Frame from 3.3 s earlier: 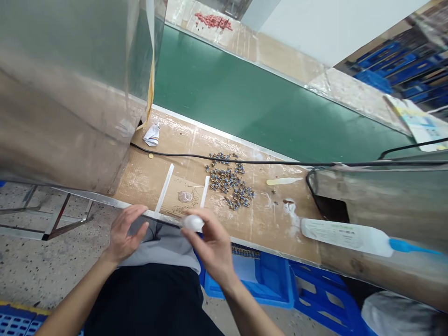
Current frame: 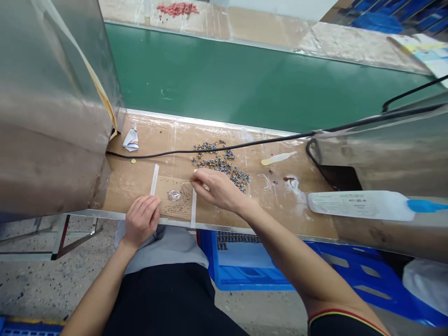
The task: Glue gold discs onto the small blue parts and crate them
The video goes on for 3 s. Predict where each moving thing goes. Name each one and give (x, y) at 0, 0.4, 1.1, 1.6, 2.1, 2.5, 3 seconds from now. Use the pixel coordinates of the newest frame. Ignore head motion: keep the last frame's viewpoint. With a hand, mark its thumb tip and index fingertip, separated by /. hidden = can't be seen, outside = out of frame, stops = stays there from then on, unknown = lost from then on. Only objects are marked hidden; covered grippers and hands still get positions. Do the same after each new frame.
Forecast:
wooden toothpick: (188, 183) (185, 196) (182, 193) (183, 194) (186, 193) (187, 196) (189, 197)
right hand: (193, 181)/(193, 187) (193, 195)/(191, 199) (189, 193)/(188, 197) (190, 192)/(189, 196) (195, 194)/(193, 197) (195, 197)/(194, 201) (195, 199)/(194, 204)

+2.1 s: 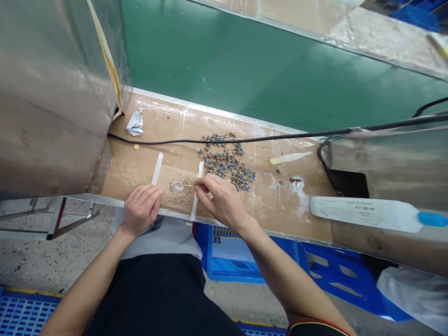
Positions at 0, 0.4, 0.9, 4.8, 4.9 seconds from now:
gold disc: hidden hidden hidden (69, 235) (99, 237)
left hand: (157, 197)/(165, 191) (157, 197)/(165, 191) (157, 197)/(166, 191) (67, 235)/(77, 226) (98, 241)/(104, 233)

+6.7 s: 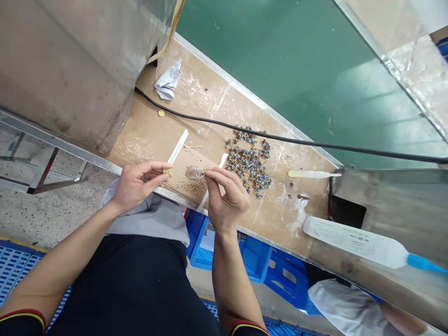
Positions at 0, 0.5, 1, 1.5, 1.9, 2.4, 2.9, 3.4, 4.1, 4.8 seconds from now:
gold disc: (167, 171) (167, 171) (167, 171) (167, 171) (166, 171) (167, 171) (167, 171) (184, 194) (187, 199) (190, 204)
small blue metal part: (200, 174) (203, 173) (206, 172) (209, 173) (207, 173) (210, 173) (209, 170) (201, 198) (194, 201) (193, 204)
left hand: (171, 176)/(171, 168) (170, 177)/(171, 168) (171, 176)/(171, 167) (172, 176)/(171, 167) (172, 177)/(171, 168) (171, 177)/(171, 168) (171, 178)/(171, 168) (189, 200)/(187, 189) (191, 204)/(188, 198) (192, 205)/(192, 203)
right hand: (210, 177)/(204, 174) (212, 177)/(207, 174) (214, 177)/(210, 174) (217, 175)/(214, 172) (215, 176)/(211, 173) (219, 174)/(214, 172) (219, 172)/(213, 170) (206, 201)/(208, 200) (198, 204)/(200, 203) (198, 206)/(200, 207)

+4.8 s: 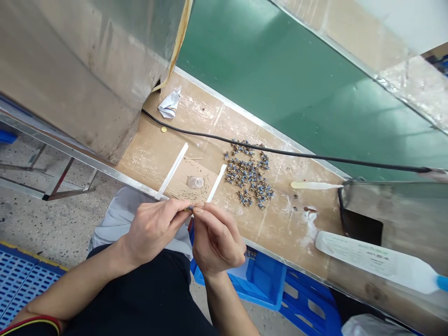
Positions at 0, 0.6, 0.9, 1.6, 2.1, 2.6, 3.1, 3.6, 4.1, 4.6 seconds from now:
gold disc: (189, 208) (193, 213) (194, 216) (202, 224) (227, 233) hidden hidden hidden hidden hidden
small blue metal part: (192, 208) (195, 216) (195, 219) (202, 228) (227, 237) (231, 255) (216, 242) hidden hidden hidden
left hand: (190, 209)/(191, 207) (188, 215)/(197, 208) (188, 214)/(196, 213) (194, 219)/(204, 221) (227, 234)/(223, 228) (219, 243)/(216, 227) (212, 243)/(212, 229) (211, 240)/(210, 226) (207, 239)/(207, 225) (207, 238)/(208, 226)
right hand: (197, 212)/(197, 210) (196, 223)/(199, 226) (195, 229)/(196, 228) (206, 220)/(207, 222) (224, 238)/(236, 238) (234, 248)/(231, 249) (216, 237)/(218, 237) (217, 240)/(217, 241) (207, 243)/(208, 244) (205, 244)/(206, 245)

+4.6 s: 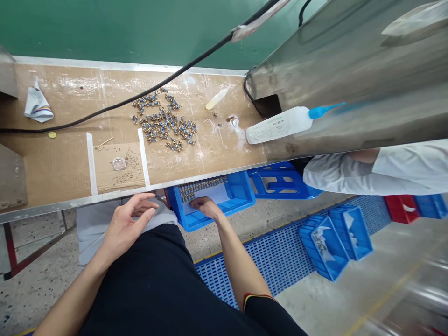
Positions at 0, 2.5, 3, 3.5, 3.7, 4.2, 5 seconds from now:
gold disc: hidden hidden hidden hidden (90, 207) (98, 194) (100, 193)
small blue metal part: hidden hidden hidden (143, 166) (126, 165) (115, 169) (115, 170)

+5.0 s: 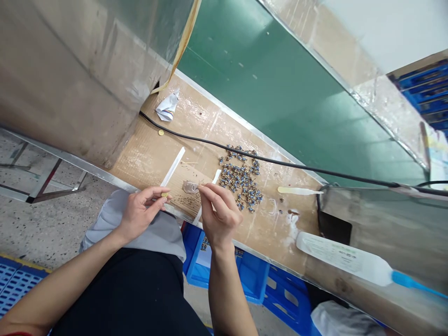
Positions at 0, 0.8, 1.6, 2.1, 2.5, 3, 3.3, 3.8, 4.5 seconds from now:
gold disc: (165, 194) (164, 194) (165, 194) (165, 193) (172, 201) (182, 210) (181, 214) (185, 215) (185, 217)
small blue metal part: (196, 188) (203, 188) (200, 189) (202, 186) (211, 193) (198, 213) (197, 216) (191, 217) (189, 219)
left hand: (167, 197)/(169, 191) (166, 197)/(169, 190) (168, 198)/(169, 190) (168, 198)/(169, 190) (176, 206)/(175, 197) (185, 215)/(189, 205) (182, 219)/(189, 213) (185, 218)/(197, 211) (185, 220)/(200, 211)
right hand: (204, 193)/(196, 188) (210, 191)/(205, 186) (208, 193)/(202, 189) (211, 190)/(205, 187) (216, 195)/(214, 192) (201, 217)/(204, 216) (201, 219)/(205, 219) (196, 220)/(196, 220) (195, 220)/(194, 220)

